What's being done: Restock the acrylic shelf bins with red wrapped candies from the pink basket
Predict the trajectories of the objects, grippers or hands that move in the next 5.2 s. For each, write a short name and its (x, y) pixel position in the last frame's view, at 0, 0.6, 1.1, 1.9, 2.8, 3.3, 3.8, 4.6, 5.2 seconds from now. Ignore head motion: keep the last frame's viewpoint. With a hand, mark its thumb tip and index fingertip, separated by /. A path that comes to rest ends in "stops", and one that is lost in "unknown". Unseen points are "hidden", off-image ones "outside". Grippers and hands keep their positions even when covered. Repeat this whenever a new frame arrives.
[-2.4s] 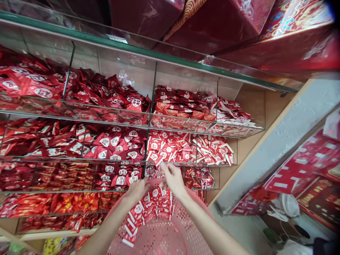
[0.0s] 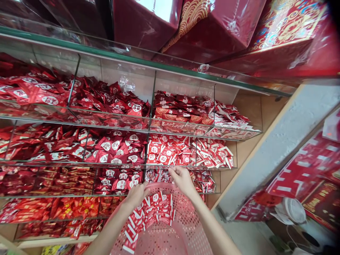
pink plastic basket: (159, 231) (162, 229) (164, 234) (161, 239) (161, 235) (165, 236) (165, 237) (162, 238) (161, 247)
red and white candy packet: hidden hidden (165, 153) (154, 197) (156, 197) hidden hidden hidden hidden
red and white candy packet: hidden hidden hidden hidden hidden hidden hidden (166, 178) (164, 191)
left hand: (149, 188)/(148, 184) (149, 188)/(147, 185) (149, 189)/(148, 185) (150, 186)/(150, 187) (153, 199)/(150, 184) (152, 207)/(149, 184) (150, 209)/(148, 184) (156, 201)/(149, 185) (154, 189)/(150, 187)
right hand: (169, 169)/(171, 176) (163, 157)/(158, 155) (168, 159)/(162, 159) (159, 193)/(162, 191) (159, 185)/(161, 189) (175, 154)/(171, 147) (172, 155)/(166, 149) (176, 181)/(173, 174) (171, 192)/(173, 179)

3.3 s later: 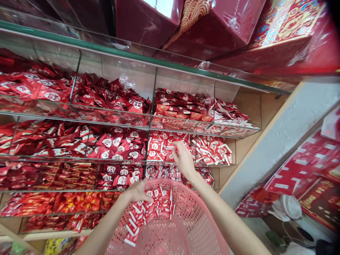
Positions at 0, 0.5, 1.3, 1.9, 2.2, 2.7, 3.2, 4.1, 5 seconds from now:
pink plastic basket: (165, 228) (164, 229) (161, 230) (161, 239) (160, 239) (160, 240) (160, 244) stops
red and white candy packet: hidden hidden (167, 174) (165, 186) (165, 186) (171, 226) (159, 245) outside (157, 223)
left hand: (152, 202)/(149, 180) (150, 204)/(149, 180) (156, 195)/(149, 180) (154, 184)/(150, 182) stops
right hand: (175, 150)/(171, 144) (172, 151)/(166, 146) (176, 176)/(173, 170) (171, 187)/(173, 175) (170, 188)/(173, 175) (167, 201)/(164, 193) unknown

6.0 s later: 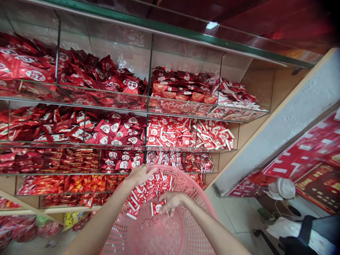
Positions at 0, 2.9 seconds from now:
pink plastic basket: (160, 219) (164, 212)
red and white candy packet: (158, 208) (178, 202)
right hand: (160, 217)/(159, 211) (169, 150)/(168, 153)

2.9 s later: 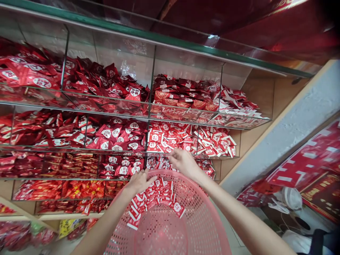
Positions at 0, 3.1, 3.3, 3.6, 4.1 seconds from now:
red and white candy packet: (171, 153) hidden (175, 203) stops

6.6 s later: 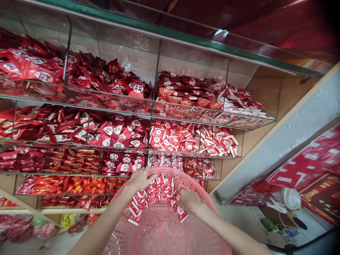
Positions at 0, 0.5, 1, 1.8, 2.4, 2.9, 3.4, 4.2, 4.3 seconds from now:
red and white candy packet: hidden hidden hidden hidden (177, 137) (174, 143) (177, 165) (180, 193) (180, 193)

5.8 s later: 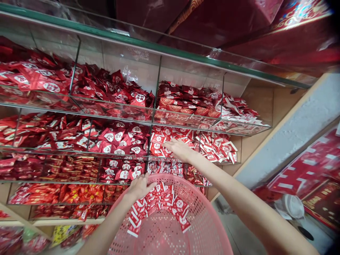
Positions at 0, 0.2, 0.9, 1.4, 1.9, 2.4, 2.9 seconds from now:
pink plastic basket: (167, 225) (167, 226) (166, 228) (165, 230) (162, 228) stops
red and white candy packet: (166, 149) (166, 149) (171, 176) (171, 195) (156, 185) (156, 186) (154, 182)
left hand: (156, 182)/(149, 175) (157, 182)/(149, 176) (156, 182)/(150, 177) (155, 180)/(151, 174) (152, 183)/(152, 188) (150, 185)/(150, 190) (149, 182)/(150, 186)
right hand: (173, 151)/(162, 147) (172, 154)/(163, 148) (173, 170)/(166, 174) (167, 189)/(168, 187) (154, 192)/(157, 184) (155, 197)/(156, 185) unknown

